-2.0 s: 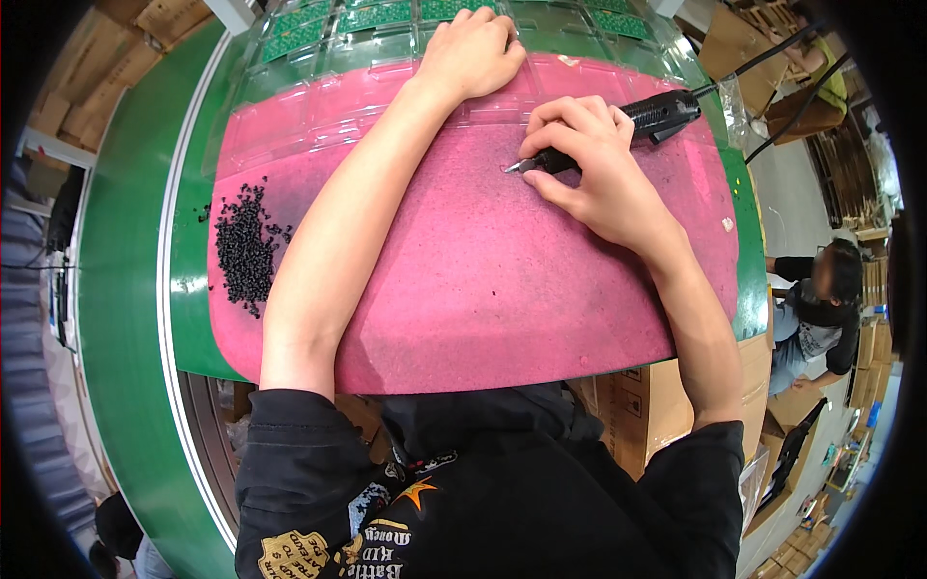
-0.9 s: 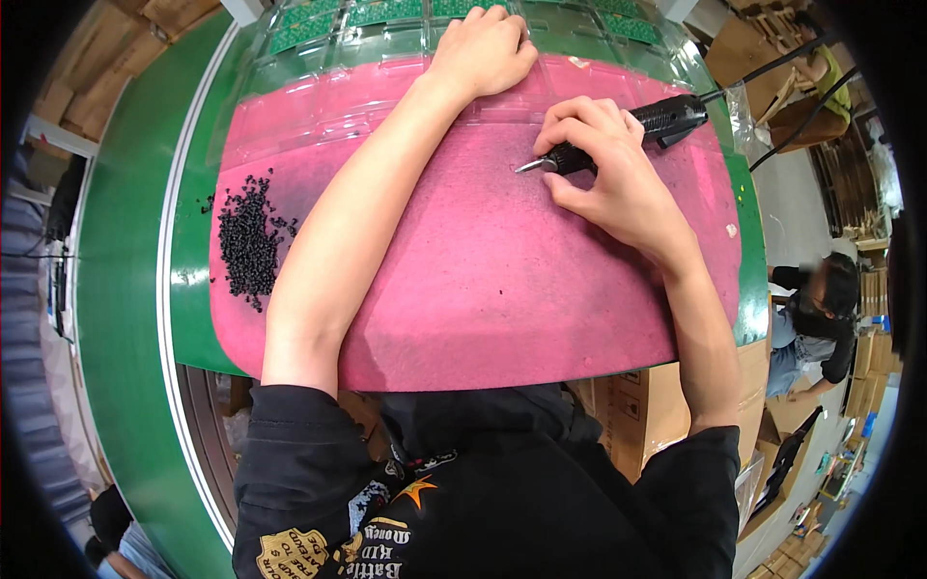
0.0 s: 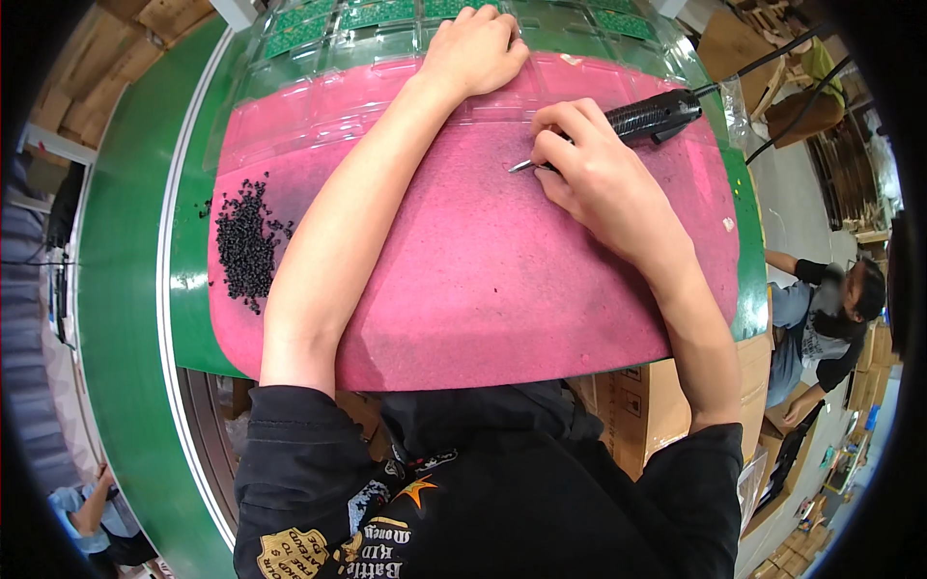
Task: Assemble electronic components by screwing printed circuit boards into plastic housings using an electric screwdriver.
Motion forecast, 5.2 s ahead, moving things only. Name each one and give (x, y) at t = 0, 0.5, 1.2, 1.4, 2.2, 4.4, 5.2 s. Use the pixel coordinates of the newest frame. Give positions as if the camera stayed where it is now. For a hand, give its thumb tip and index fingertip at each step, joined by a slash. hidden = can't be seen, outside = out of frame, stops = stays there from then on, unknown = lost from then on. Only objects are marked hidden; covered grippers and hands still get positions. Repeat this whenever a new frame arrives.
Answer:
right hand: (551, 171)/(543, 154) (553, 175)/(563, 167) (553, 173)/(560, 169) (552, 176)/(564, 171) (539, 176)/(552, 161) (537, 176)/(546, 162) (515, 169)/(523, 150)

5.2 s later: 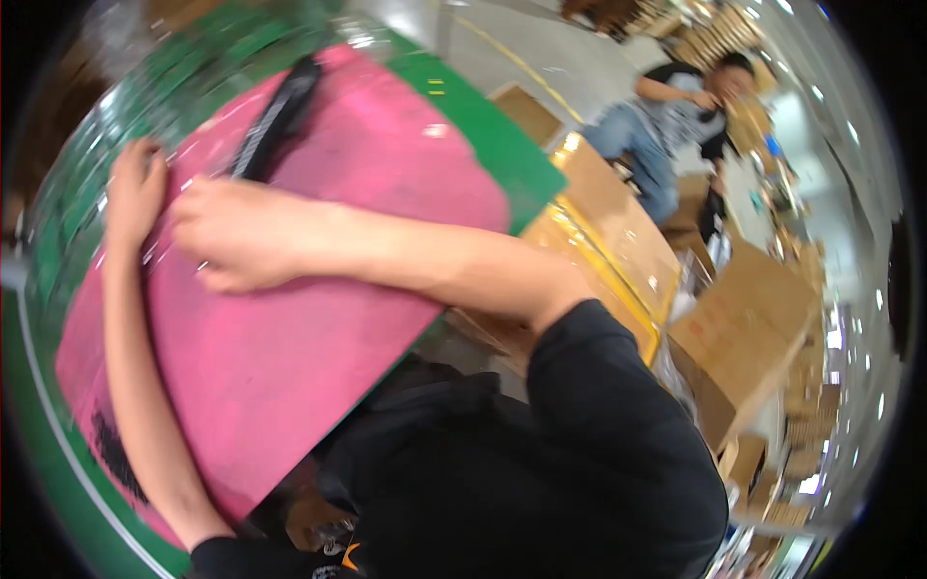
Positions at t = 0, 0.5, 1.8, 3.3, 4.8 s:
black electric screwdriver: (268, 138) (260, 139) (253, 157) (256, 157) (239, 169)
left hand: (151, 156)/(149, 147) (143, 159)/(143, 154) (172, 152)/(166, 149) stops
right hand: (207, 272)/(201, 251) (205, 282)/(194, 263) (225, 265)/(217, 250) (217, 264)/(219, 251) (238, 259)/(209, 247)

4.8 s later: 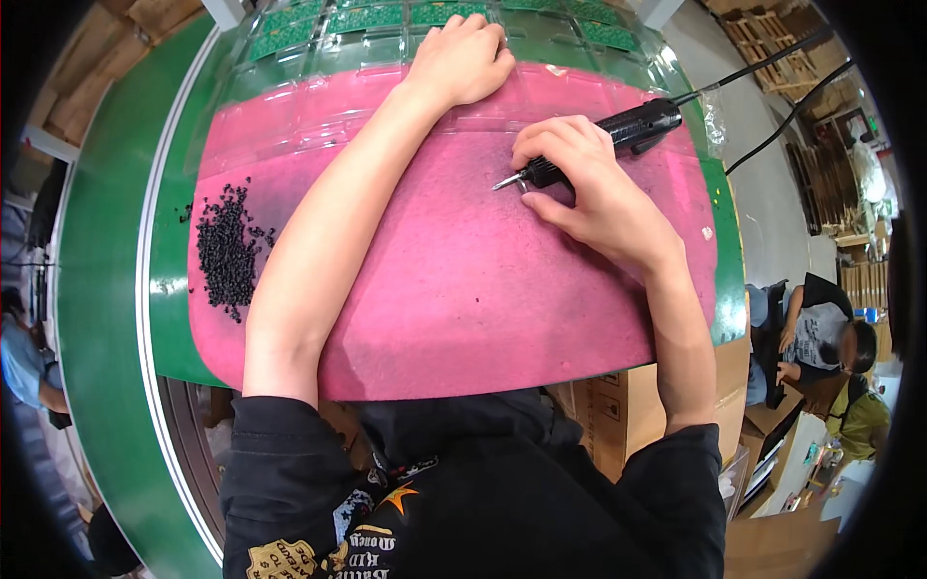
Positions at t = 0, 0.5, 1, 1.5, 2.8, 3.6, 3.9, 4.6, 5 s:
right hand: (535, 194)/(528, 164) (525, 177)/(528, 154) (530, 178)/(533, 172) (536, 169)/(545, 153) (571, 140)/(577, 127) (620, 136)/(619, 115) (597, 147)/(602, 135) (632, 153)/(635, 135) (766, 352)/(771, 343)

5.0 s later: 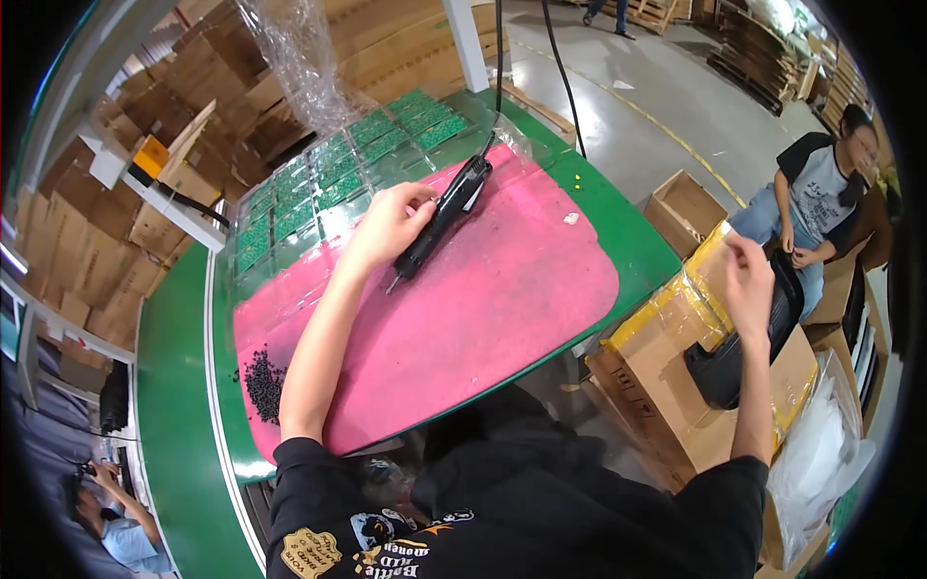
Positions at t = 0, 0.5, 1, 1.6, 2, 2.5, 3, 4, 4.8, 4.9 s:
black electric screwdriver: (442, 217) (455, 219) (453, 228) (454, 218) (455, 218) (447, 219) (420, 221) (428, 223) (463, 216) (458, 214)
left hand: (427, 204)/(430, 194) (460, 177)/(461, 174) (480, 199)/(474, 190) (454, 180)/(450, 165) (466, 176)/(469, 172) (461, 169)/(470, 161) (432, 171)/(441, 167) (438, 168)/(438, 169) (459, 222)/(462, 202) (455, 230)/(458, 204)
right hand: (730, 256)/(729, 244) (726, 357)/(737, 349) (703, 343)/(729, 340) (713, 341)/(732, 343) (713, 345)/(733, 348) (714, 342)/(729, 345) (706, 343)/(719, 346) (701, 342)/(718, 347) (714, 336)/(729, 340) (717, 336)/(731, 340)

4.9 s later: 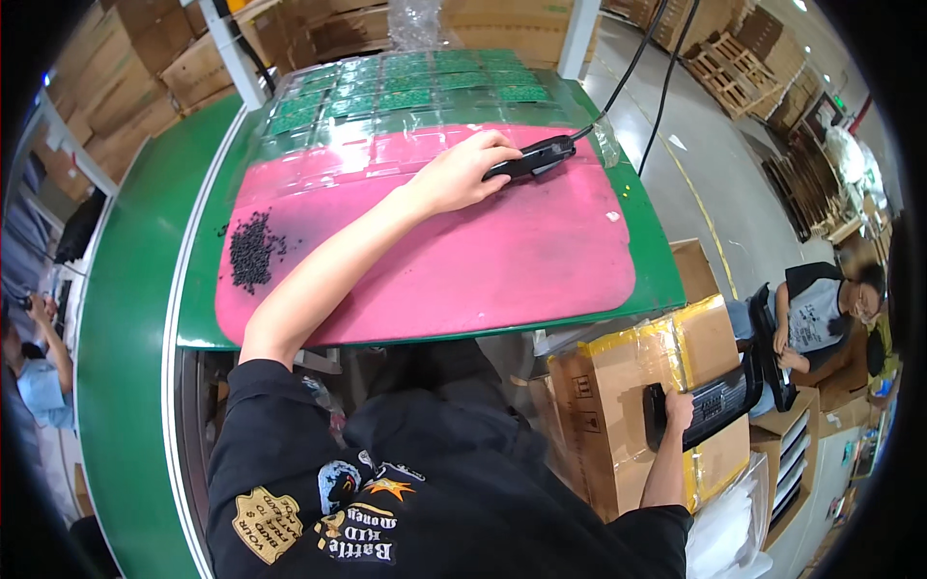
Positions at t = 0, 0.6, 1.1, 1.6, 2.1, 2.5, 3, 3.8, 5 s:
black plastic housing: (710, 404) (713, 401) (716, 406) (802, 240) (549, 276) (527, 288) (469, 304) stops
green printed circuit board: hidden hidden (462, 81) (462, 81) (462, 81) (462, 81) (462, 81) (462, 81) (492, 227)
left hand: (505, 178)/(518, 157) (469, 197)/(489, 158) (419, 206)/(424, 176) (436, 206)/(449, 174) (445, 195)/(440, 183) (454, 203)/(440, 197) (455, 207)/(441, 196) (441, 203)/(441, 194) (454, 229)/(479, 209)
right hand: (672, 389)/(682, 399) (673, 388)/(682, 397) (691, 382)/(689, 385) (741, 401)/(746, 404) (690, 371)/(691, 367) (667, 332)/(667, 324) (605, 290)/(599, 255) (416, 104)/(394, 80) (527, 239)/(523, 169)

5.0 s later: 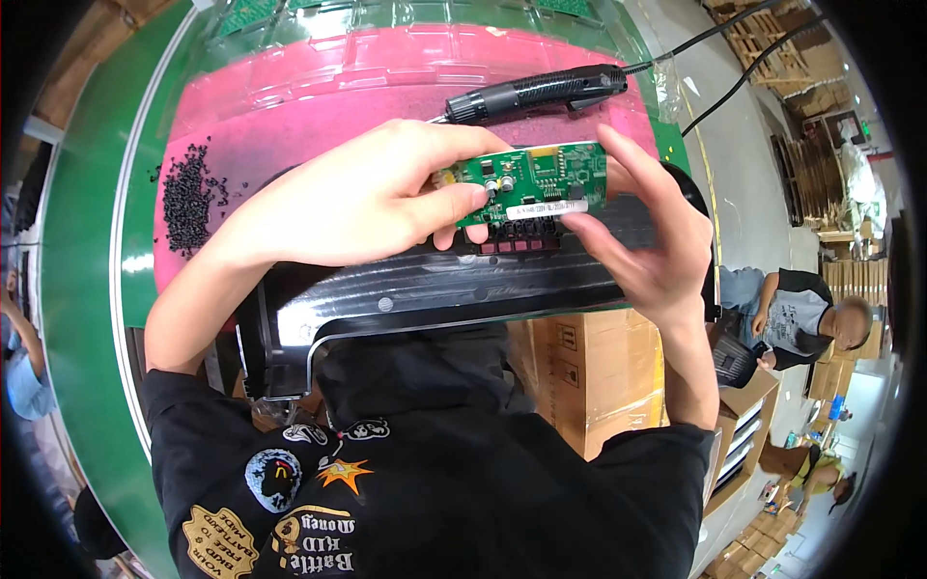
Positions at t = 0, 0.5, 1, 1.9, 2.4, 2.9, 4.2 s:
black electric screwdriver: (536, 94) (536, 94) (536, 94) (536, 94) (544, 60) (643, 130) (701, 267)
green printed circuit board: (521, 182) (513, 252) (516, 232) stops
few small black screws: hidden hidden hidden hidden hidden (448, 148) (507, 214)
left hand: (480, 201)/(515, 166) (453, 276)/(472, 214) (455, 264)/(474, 203) (225, 217)/(232, 172) (226, 187)/(228, 171) (414, 159)/(424, 131) (486, 220)/(494, 208)
right hand: (573, 221)/(600, 133) (557, 279)/(567, 219) (555, 259)/(565, 202) (661, 111)/(663, 74) outside (809, 98)/(727, 38) (848, 387)/(830, 262)

